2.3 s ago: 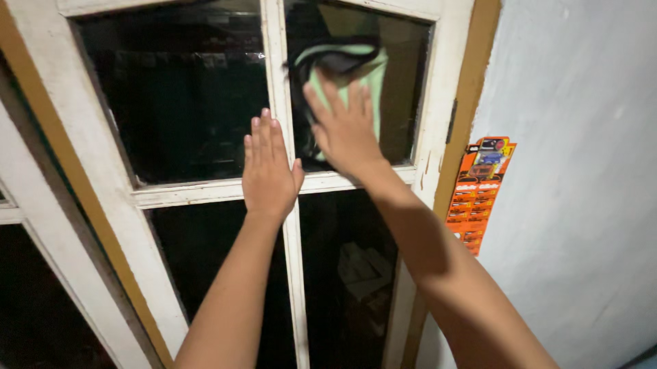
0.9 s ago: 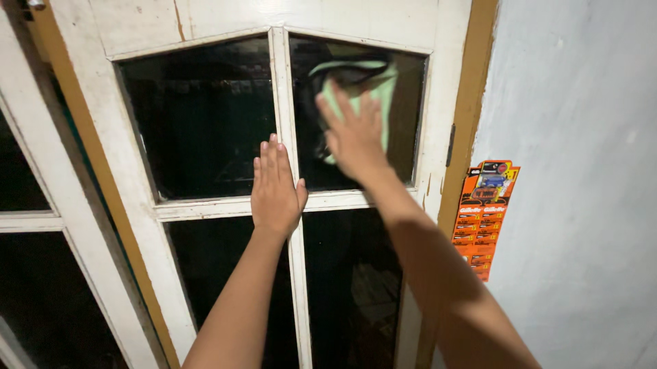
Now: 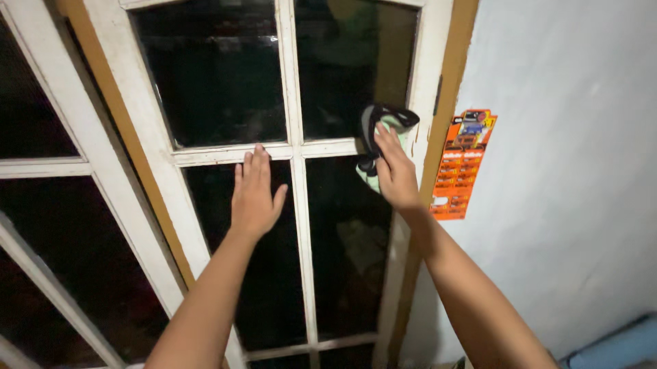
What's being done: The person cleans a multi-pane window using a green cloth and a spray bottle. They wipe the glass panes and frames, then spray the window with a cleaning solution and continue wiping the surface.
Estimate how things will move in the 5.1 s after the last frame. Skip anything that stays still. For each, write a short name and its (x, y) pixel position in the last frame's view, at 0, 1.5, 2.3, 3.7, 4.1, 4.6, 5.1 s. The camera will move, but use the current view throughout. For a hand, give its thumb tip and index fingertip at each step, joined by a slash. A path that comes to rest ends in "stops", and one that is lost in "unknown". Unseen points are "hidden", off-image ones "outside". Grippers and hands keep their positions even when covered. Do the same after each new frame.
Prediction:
green cloth with black trim: (386, 141) (350, 209) (335, 219) (323, 225) (341, 247) (319, 225) (353, 200)
left hand: (283, 186)/(262, 150) (294, 219)/(277, 195) (278, 218)/(262, 193) (283, 214)/(267, 191) (282, 221)/(266, 195) stops
right hand: (382, 158)/(376, 134) (340, 237)/(325, 217) (330, 242)/(316, 226) (308, 239)/(302, 228) (340, 257)/(327, 253) (305, 243)/(296, 225) (338, 230)/(331, 203)

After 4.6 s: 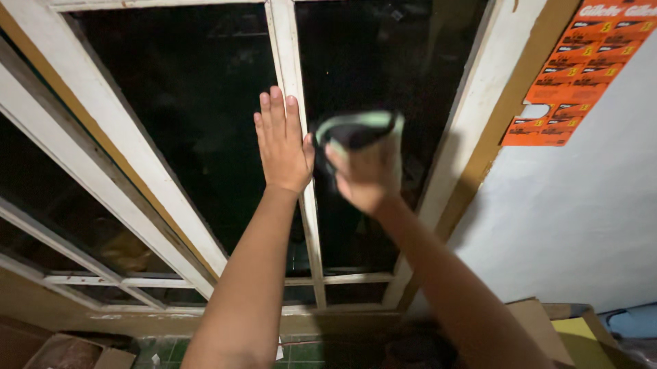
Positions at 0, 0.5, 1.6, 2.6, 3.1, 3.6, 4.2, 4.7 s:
green cloth with black trim: (359, 149) (413, 117) (373, 96) (364, 156) (376, 194) (347, 182) (377, 110) (377, 188)
left hand: (308, 135)/(289, 96) (309, 136)/(291, 98) (305, 133)/(287, 96) (294, 137)/(272, 105) (293, 134)/(272, 102) (292, 139)/(272, 101) (299, 138)/(280, 101) (309, 138)/(293, 99)
right hand: (338, 170)/(328, 146) (383, 158)/(380, 120) (341, 137)/(336, 92) (333, 179)/(331, 151) (361, 209)/(348, 194) (335, 199)/(320, 181) (343, 140)/(341, 106) (369, 207)/(351, 191)

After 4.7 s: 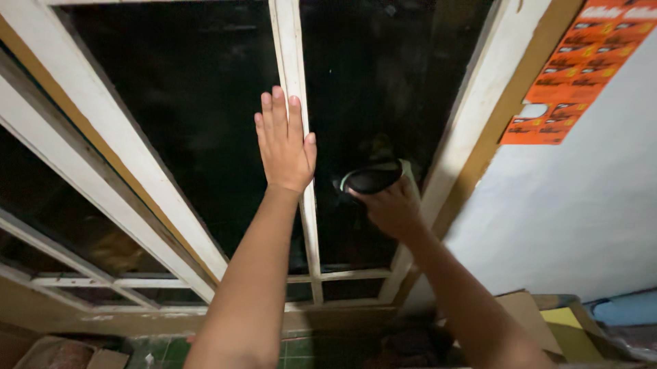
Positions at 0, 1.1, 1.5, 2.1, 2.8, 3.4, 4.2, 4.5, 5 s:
green cloth with black trim: (378, 184) (377, 192) (341, 217) (251, 232) (285, 235) (213, 128) (225, 139) (212, 195) (210, 142)
left hand: (310, 136)/(293, 96) (332, 153)/(323, 120) (301, 198)/(292, 195) (191, 219)/(193, 192) (259, 224)/(255, 208) (245, 141)/(229, 125) (255, 166)/(260, 137) (248, 212)/(239, 180) (254, 169)/(252, 146)
right hand: (370, 203)/(351, 188) (370, 197)/(371, 169) (368, 197)/(346, 200) (295, 231)/(287, 221) (326, 230)/(314, 215) (312, 129)/(310, 66) (294, 127)/(301, 65) (286, 102)/(285, 36) (277, 93)/(280, 36)

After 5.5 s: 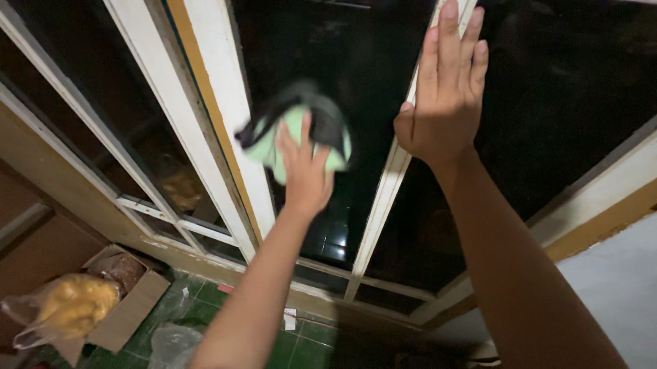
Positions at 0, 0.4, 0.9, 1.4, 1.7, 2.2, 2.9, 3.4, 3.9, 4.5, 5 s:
green cloth with black trim: (296, 135) (319, 148) (322, 74) (311, 171) (318, 62) (312, 174) (315, 149) (323, 98) (313, 172) (314, 170) (328, 91)
left hand: (326, 166)/(333, 148) (343, 178)/(353, 158) (349, 119)/(363, 87) (333, 198)/(342, 179) (345, 103)/(362, 59) (333, 201)/(338, 191) (338, 178)/(347, 164) (354, 139)/(363, 112) (339, 202)/(347, 182) (338, 201)/(341, 193) (356, 130)/(371, 98)
right hand: (415, 86)/(440, 24) (427, 78)/(457, 15) (426, 88)/(460, 21) (433, 81)/(472, 25) (430, 81)/(467, 21) (427, 90)/(462, 34) (423, 90)/(453, 36) (387, 170)/(409, 128) (397, 157)/(423, 124) (403, 159)/(425, 127) (408, 157)/(430, 126)

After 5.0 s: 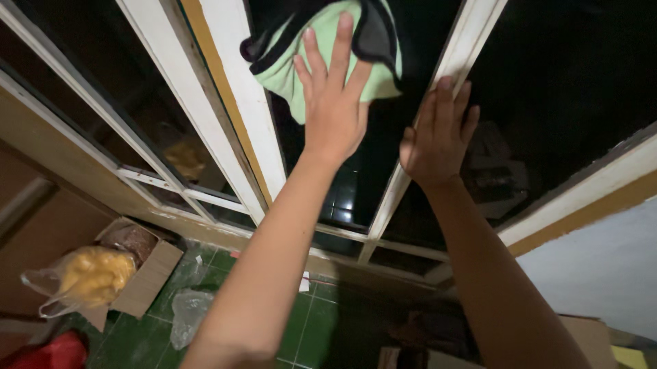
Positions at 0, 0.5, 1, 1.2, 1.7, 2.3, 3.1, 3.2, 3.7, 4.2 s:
green cloth with black trim: (324, 53) (313, 181) (320, 77) (316, 156) (315, 68) (306, 165) (305, 176) (302, 165) (334, 94) (308, 139)
left hand: (356, 97)/(372, 60) (335, 206)/(339, 186) (352, 120)/(360, 101) (338, 189)/(342, 176) (348, 112)/(354, 91) (331, 194)/(331, 180) (327, 201)/(328, 183) (326, 192)/(327, 176) (361, 136)/(368, 120) (335, 169)/(339, 149)

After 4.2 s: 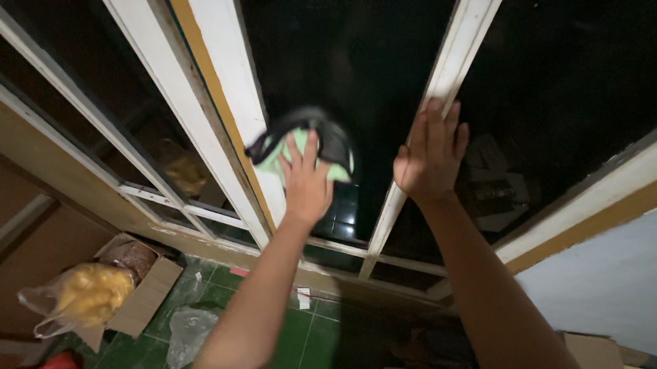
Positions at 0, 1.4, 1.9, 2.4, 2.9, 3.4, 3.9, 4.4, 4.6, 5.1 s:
green cloth with black trim: (302, 149) (329, 164) (374, 46) (340, 149) (254, 219) outside hidden hidden hidden hidden
left hand: (328, 179)/(332, 159) (345, 182)/(362, 164) (387, 87)/(407, 69) (349, 177)/(361, 158) (240, 196)/(264, 184) unknown
right hand: (407, 140)/(428, 107) (421, 151)/(446, 116) (432, 157)/(444, 124) (421, 183)/(421, 155) (355, 185)/(334, 178) outside unknown

